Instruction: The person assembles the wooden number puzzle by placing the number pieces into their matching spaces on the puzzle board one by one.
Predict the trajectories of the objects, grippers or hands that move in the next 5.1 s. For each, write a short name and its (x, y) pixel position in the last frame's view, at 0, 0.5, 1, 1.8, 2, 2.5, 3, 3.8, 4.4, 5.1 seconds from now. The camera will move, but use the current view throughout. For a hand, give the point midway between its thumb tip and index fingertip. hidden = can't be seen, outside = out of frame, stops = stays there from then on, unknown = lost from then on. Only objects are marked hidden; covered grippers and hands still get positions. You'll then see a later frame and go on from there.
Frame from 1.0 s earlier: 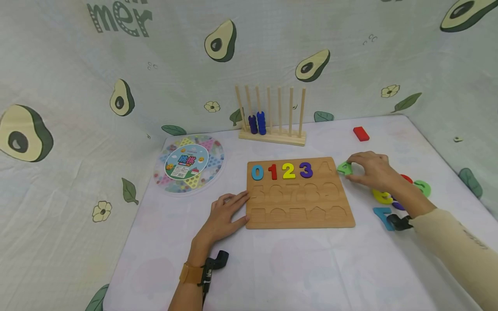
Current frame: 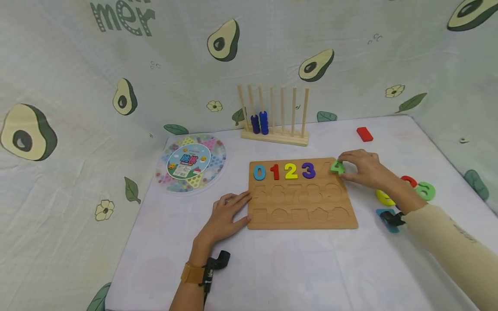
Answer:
green number 4 piece: (338, 167) (331, 166) (330, 168) stops
right hand: (343, 170) (337, 169) (334, 171) (335, 171) (342, 172) (363, 184) (380, 194) (400, 203) (403, 203) (407, 203)

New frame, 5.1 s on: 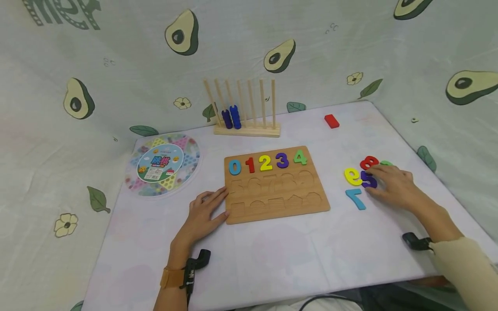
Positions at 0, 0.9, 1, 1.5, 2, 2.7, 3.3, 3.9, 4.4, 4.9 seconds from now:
purple number 5 piece: (369, 180) (362, 178) (359, 178) (341, 177) (326, 178) (309, 178) (296, 179) (284, 182) (273, 182) (263, 184)
right hand: (372, 183) (366, 181) (364, 181) (345, 180) (329, 182) (310, 182) (297, 183) (284, 185) (273, 185) (261, 188)

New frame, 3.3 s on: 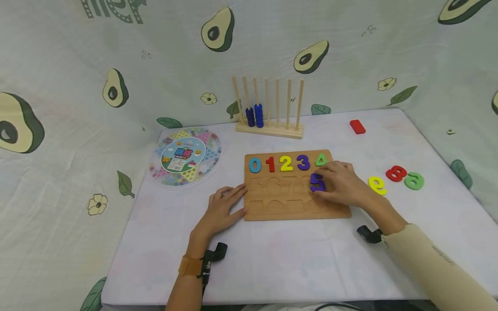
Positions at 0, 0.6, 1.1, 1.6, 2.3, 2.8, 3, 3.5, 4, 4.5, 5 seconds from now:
purple number 5 piece: (317, 182) (305, 183) (294, 183) (283, 184) (274, 184) (262, 185) (259, 185) (255, 187) stops
right hand: (318, 186) (305, 187) (294, 186) (282, 188) (272, 187) (260, 187) (257, 188) (253, 189) (262, 188) (298, 192) (331, 192)

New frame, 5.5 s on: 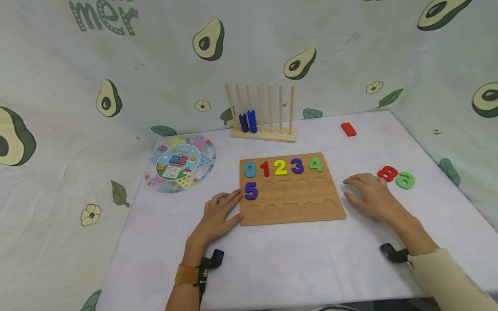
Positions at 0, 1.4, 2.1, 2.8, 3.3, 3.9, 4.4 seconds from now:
right hand: (348, 191) (378, 189) (376, 188) (377, 183) (373, 181) stops

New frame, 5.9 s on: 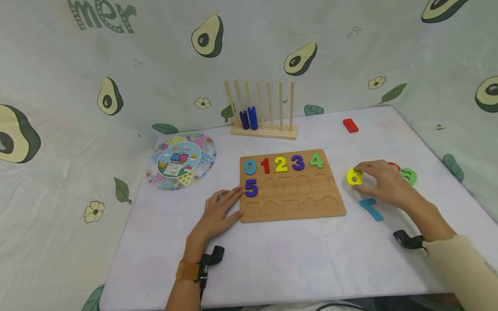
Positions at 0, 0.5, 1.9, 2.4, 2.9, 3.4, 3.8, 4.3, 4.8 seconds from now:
yellow number 6 piece: (355, 177) (341, 177) (311, 178) (304, 180) (292, 182) (286, 183) (280, 185) (270, 186) (267, 185)
right hand: (360, 181) (346, 182) (316, 182) (306, 185) (295, 186) (288, 188) (282, 189) (272, 190) (269, 187)

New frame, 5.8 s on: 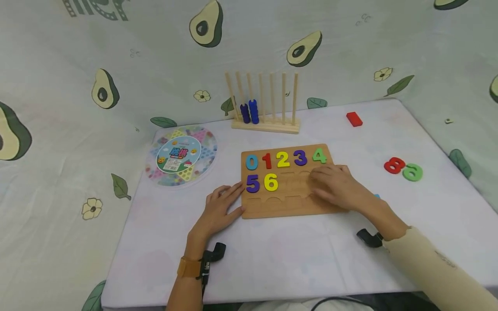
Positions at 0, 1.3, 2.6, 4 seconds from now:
blue number 7 piece: (377, 196) (378, 206) (371, 196) (352, 183)
right hand: (314, 187) (377, 212) (371, 199) (356, 188)

